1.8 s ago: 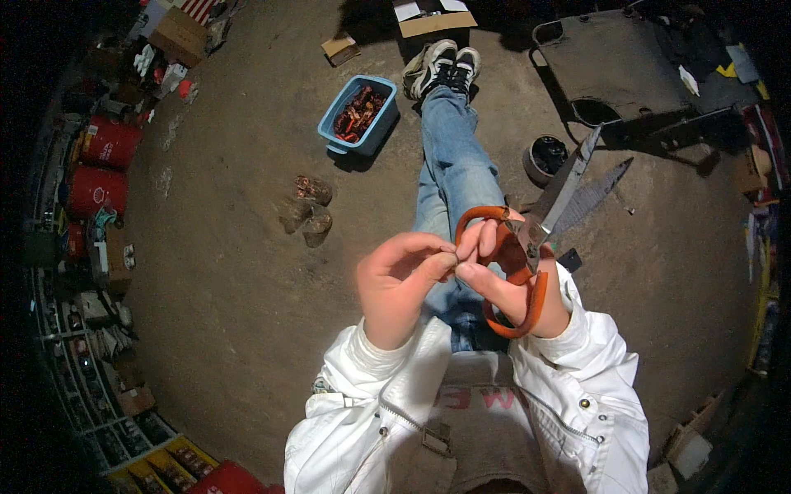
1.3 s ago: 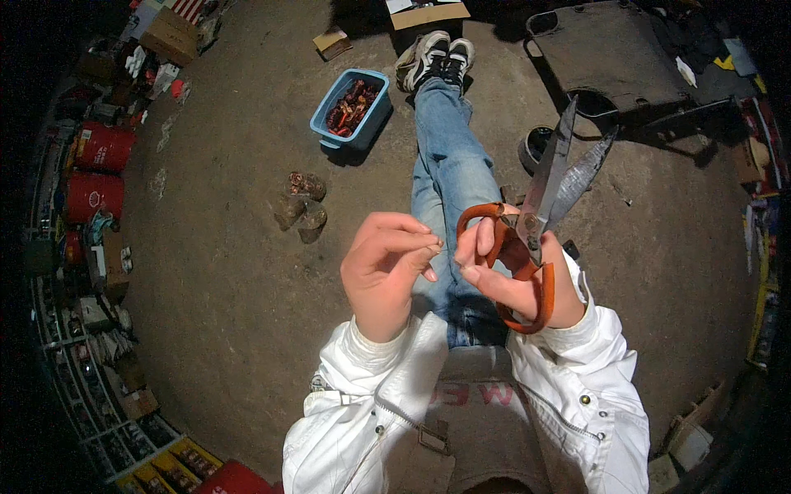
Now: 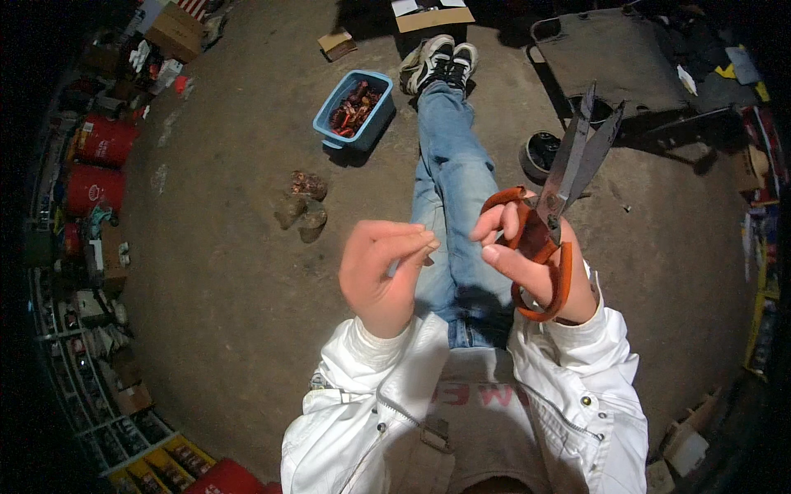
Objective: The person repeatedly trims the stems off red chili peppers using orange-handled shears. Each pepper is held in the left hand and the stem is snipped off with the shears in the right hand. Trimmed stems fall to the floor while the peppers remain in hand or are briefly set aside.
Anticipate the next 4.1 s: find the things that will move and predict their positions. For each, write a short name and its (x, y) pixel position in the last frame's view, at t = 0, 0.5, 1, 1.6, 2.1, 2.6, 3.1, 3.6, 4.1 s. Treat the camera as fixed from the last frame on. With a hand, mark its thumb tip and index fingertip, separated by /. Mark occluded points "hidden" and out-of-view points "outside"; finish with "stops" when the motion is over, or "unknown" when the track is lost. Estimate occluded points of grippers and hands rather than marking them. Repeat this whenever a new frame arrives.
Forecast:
orange-handled shears: (550, 215) (550, 207) (544, 209) (536, 215) (536, 208) (540, 206) (559, 226) (556, 235) (558, 234)
thin copper wire piece: (434, 241) (466, 252) (452, 251) (456, 256) (462, 254) (459, 253) (438, 253) (461, 258) (452, 248)
left hand: (429, 242)/(424, 241) (446, 260)/(451, 246) (436, 253)/(436, 253) (442, 259)/(441, 257) (445, 255)/(445, 253) (444, 255)/(443, 251) (429, 252)/(431, 252) (433, 254)/(441, 251) (427, 252)/(438, 242)
right hand: (490, 255)/(512, 238) (487, 264)/(512, 248) (484, 265)/(501, 250) (480, 267)/(503, 253) (479, 264)/(504, 248) (480, 262)/(506, 246) (488, 280)/(514, 251) (485, 269)/(513, 249) (477, 262)/(499, 246)

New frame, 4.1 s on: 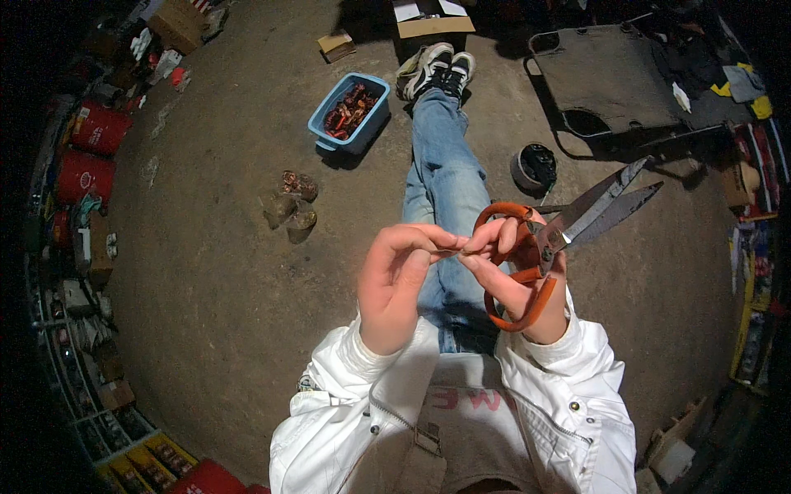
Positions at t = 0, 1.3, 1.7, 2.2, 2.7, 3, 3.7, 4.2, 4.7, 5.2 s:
orange-handled shears: (551, 242) (481, 275) (483, 270) (486, 268) (485, 269) (484, 268) (482, 265) stops
thin copper wire piece: (446, 252) (413, 268) (412, 264) (412, 262) (412, 260) (412, 258) stops
left hand: (423, 255)/(433, 246) (403, 264)/(403, 259) (396, 260)/(395, 253) (392, 260)/(392, 250) (392, 259)/(392, 251) (394, 257)/(386, 250) (392, 255)/(386, 250) (396, 255)/(388, 248) (398, 251)/(393, 248) (398, 252)/(396, 245)
right hand: (471, 267)/(493, 252) (471, 321)/(495, 248) (471, 313)/(497, 242) (465, 318)/(513, 251) (470, 307)/(501, 241) (465, 305)/(502, 249) (461, 311)/(510, 246) (466, 305)/(501, 246) (468, 300)/(500, 241) (462, 309)/(509, 250)

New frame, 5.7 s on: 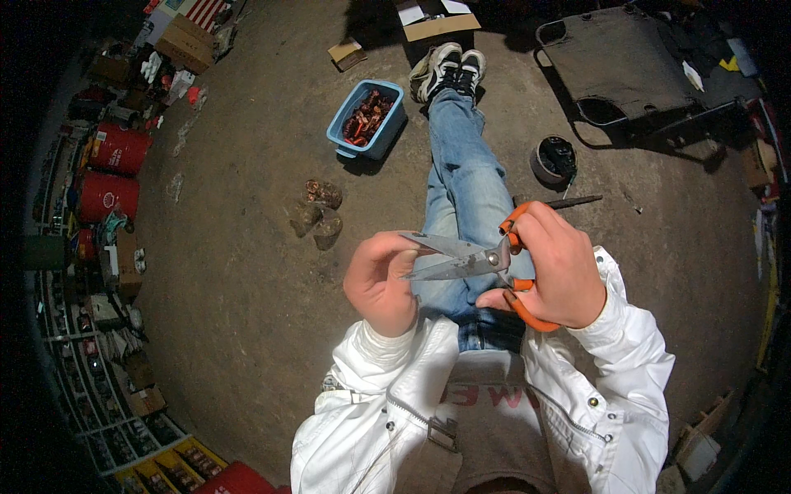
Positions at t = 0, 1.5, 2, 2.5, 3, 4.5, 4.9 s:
orange-handled shears: (496, 258) (494, 258) (493, 259) (492, 256) (491, 260) (511, 239) (500, 258)
left hand: (409, 250)/(409, 248) (409, 251)/(403, 247) (415, 253)/(414, 254) (415, 253)/(411, 251) (419, 258)/(416, 255) (412, 249)/(421, 249) (419, 251)/(425, 250)
right hand: (477, 307)/(521, 242) (483, 293)/(519, 240) (475, 300)/(526, 245) (477, 299)/(526, 244) (475, 305)/(521, 243) (493, 287)/(521, 252) (490, 301)/(512, 262)

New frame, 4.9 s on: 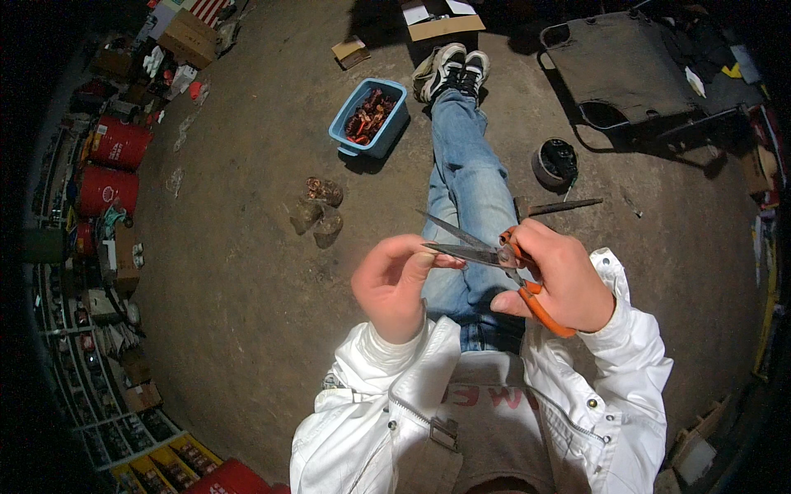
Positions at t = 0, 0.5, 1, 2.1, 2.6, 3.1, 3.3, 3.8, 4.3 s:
orange-handled shears: (506, 258) (533, 217) (560, 195) (567, 202) (557, 212) (542, 216) (522, 233) (512, 240) (511, 239)
thin copper wire piece: (435, 253) (477, 263) (487, 246) (481, 241) (480, 246) (461, 237) (461, 237) (465, 254) (463, 249)
left hand: (425, 249)/(431, 248) (460, 261)/(467, 253) (467, 259)/(479, 254) (461, 249)/(485, 266) (467, 253)/(486, 271) (449, 249)/(472, 269) (449, 250)/(472, 261) (456, 255)/(475, 262) (453, 256)/(472, 265)
right hand: (495, 301)/(517, 262) (492, 266)/(500, 260) (517, 252)/(529, 234) (506, 243)/(524, 230) (492, 248)/(519, 232) (504, 247)/(518, 221) (504, 271)/(532, 226) (494, 273)/(530, 219) (490, 264)/(532, 222)

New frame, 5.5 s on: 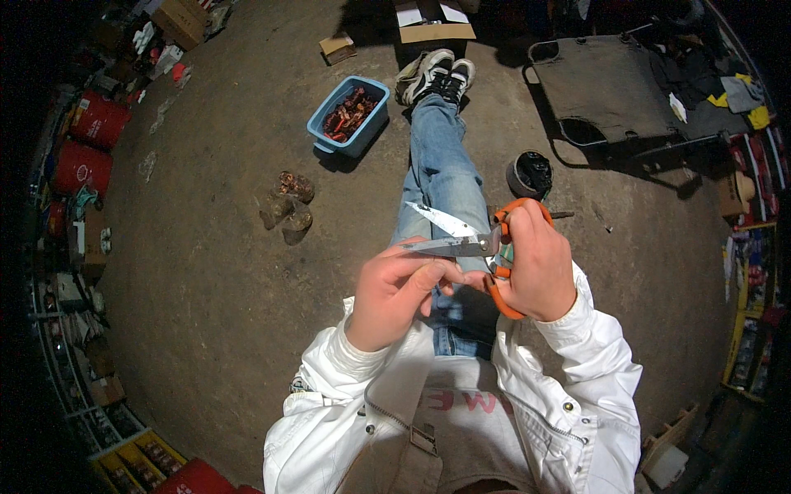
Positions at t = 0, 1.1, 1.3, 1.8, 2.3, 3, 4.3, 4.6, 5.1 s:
orange-handled shears: (487, 245) (491, 244) (491, 244) (486, 250) (482, 246) (484, 250) (522, 212) (514, 220) (513, 217)
left hand: (445, 265)/(456, 278) (432, 262)/(440, 275) (430, 259)/(439, 270) (418, 248)/(436, 262) (423, 256)/(445, 261) (426, 259)/(442, 259) (423, 252)/(441, 235) (426, 255)/(444, 245) (438, 255)/(460, 256)
right hand: (469, 276)/(503, 222) (470, 284)/(507, 227) (469, 282)/(508, 226) (465, 278)/(502, 238) (463, 284)/(496, 230) (467, 292)/(498, 231) (464, 260)/(479, 260) (462, 267)/(479, 252) (463, 280)/(478, 259)

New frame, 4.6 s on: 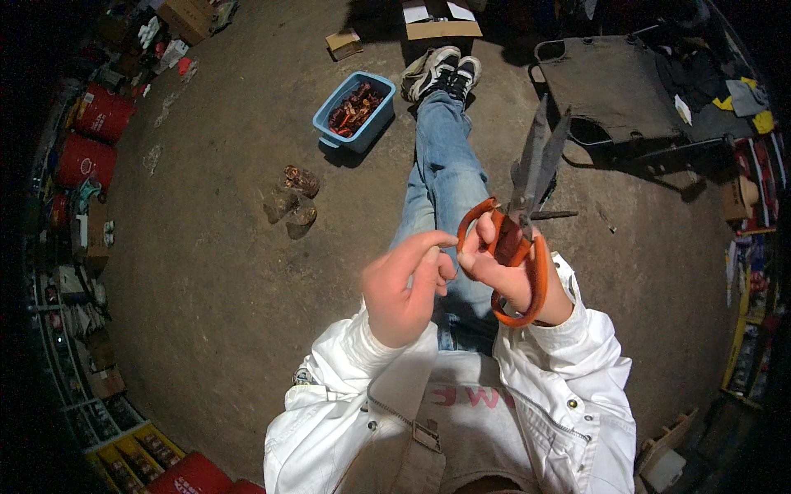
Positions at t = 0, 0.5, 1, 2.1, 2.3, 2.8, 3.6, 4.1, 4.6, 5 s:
orange-handled shears: (519, 215) (518, 212) (523, 218) (479, 250) (481, 248) (482, 242) (479, 240) (475, 234) (470, 234) (469, 229)
thin copper wire piece: (450, 247) (460, 250) (446, 245) (392, 232) (392, 230) (394, 227) (406, 229) (410, 238) (412, 243) (430, 249)
left hand: (431, 248)/(449, 239) (443, 248)/(464, 250) (427, 245)/(450, 242) (382, 237)/(395, 218) (379, 234)/(392, 216) (387, 233)/(395, 213) (393, 220)/(403, 223) (401, 226)/(401, 219) (402, 226)/(401, 222) (425, 237)/(425, 221)
right hand: (466, 261)/(484, 246) (467, 274)/(482, 253) (464, 274)/(480, 258) (453, 279)/(501, 244) (462, 270)/(508, 240) (493, 256)/(513, 233) (485, 252)/(499, 236) (478, 250)/(497, 223) (481, 255)/(494, 223) (473, 247)/(493, 223)

